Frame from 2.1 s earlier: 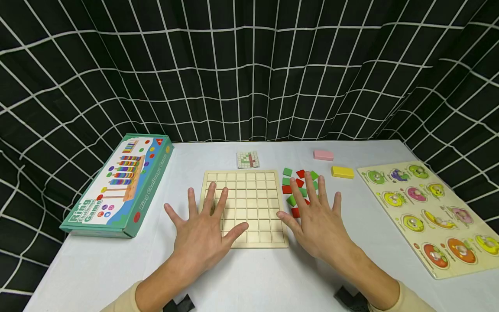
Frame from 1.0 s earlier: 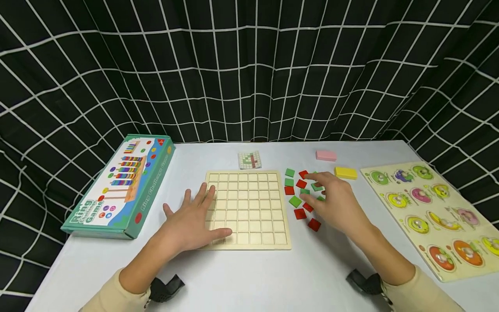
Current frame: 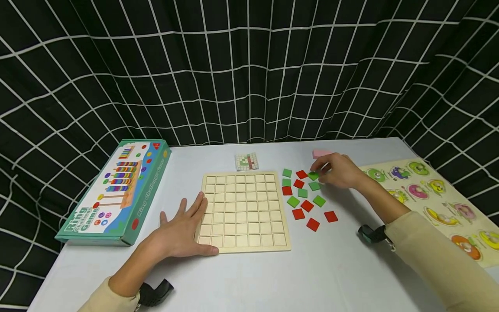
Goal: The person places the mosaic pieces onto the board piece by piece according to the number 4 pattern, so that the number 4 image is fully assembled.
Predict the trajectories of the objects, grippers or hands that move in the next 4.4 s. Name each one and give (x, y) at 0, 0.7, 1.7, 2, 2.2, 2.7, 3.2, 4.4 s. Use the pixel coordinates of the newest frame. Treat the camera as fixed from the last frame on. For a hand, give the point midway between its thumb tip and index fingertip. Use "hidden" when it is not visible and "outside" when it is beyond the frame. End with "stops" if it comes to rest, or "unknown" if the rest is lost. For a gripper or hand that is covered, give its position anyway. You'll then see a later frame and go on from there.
green square mosaic tile: (314, 185) (314, 186) (307, 181) (296, 179) (287, 179) (267, 177) (253, 176) (249, 178)
right hand: (320, 176) (319, 187) (311, 182) (301, 179) (292, 178) (272, 178) (259, 177) (255, 179)

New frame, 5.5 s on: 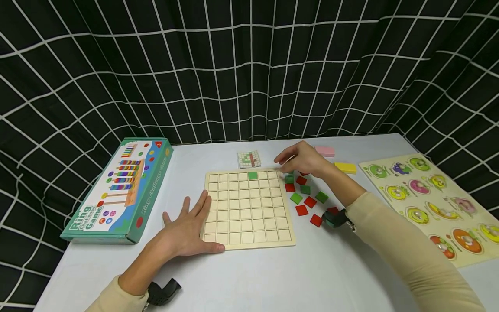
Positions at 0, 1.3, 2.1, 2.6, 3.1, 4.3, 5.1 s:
green square mosaic tile: hidden (288, 169) (288, 166) (279, 168) (265, 173) (244, 181) (242, 184)
right hand: (284, 165) (294, 171) (293, 167) (285, 169) (271, 175) (251, 183) (250, 184)

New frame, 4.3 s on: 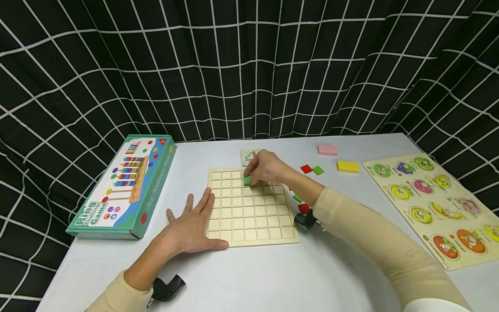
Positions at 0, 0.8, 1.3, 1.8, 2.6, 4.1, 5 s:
right hand: (255, 181) (253, 182) (253, 183) (252, 183) (263, 168) (317, 161) (323, 169)

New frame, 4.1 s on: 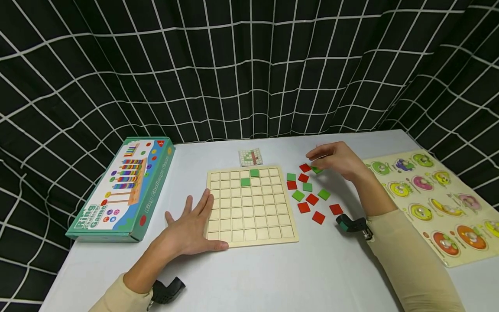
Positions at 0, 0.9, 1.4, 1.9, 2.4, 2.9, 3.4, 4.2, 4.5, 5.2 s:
lime green square mosaic tile: (317, 169) (317, 169) (317, 169) (316, 171) (316, 170) (315, 170) (307, 169) (276, 173) (268, 177) (250, 185)
right hand: (315, 160) (321, 167) (321, 170) (321, 171) (321, 171) (319, 170) (311, 168) (281, 174) (273, 177) (255, 187)

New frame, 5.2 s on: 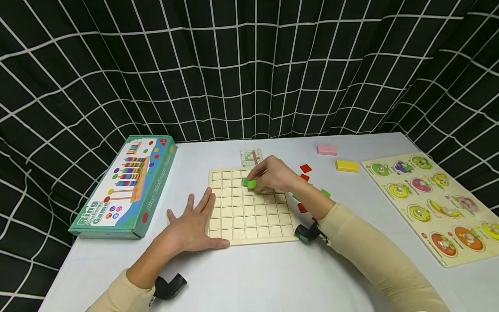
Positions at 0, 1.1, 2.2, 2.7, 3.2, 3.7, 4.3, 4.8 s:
lime green square mosaic tile: (252, 184) (237, 190) stops
right hand: (257, 186) (243, 192) (242, 191) (251, 181) (270, 180) (287, 186) (301, 193) (303, 195)

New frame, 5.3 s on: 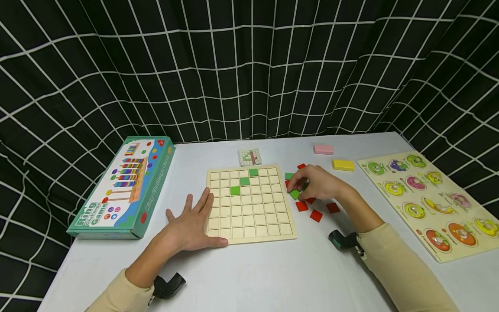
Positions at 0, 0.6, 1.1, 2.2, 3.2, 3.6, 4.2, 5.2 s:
lime green square mosaic tile: (295, 194) (294, 194) (294, 193) (278, 192) (248, 189) (234, 196) (227, 199) (224, 201)
right hand: (299, 195) (299, 195) (297, 195) (283, 194) (253, 192) (240, 198) (234, 201) (232, 202)

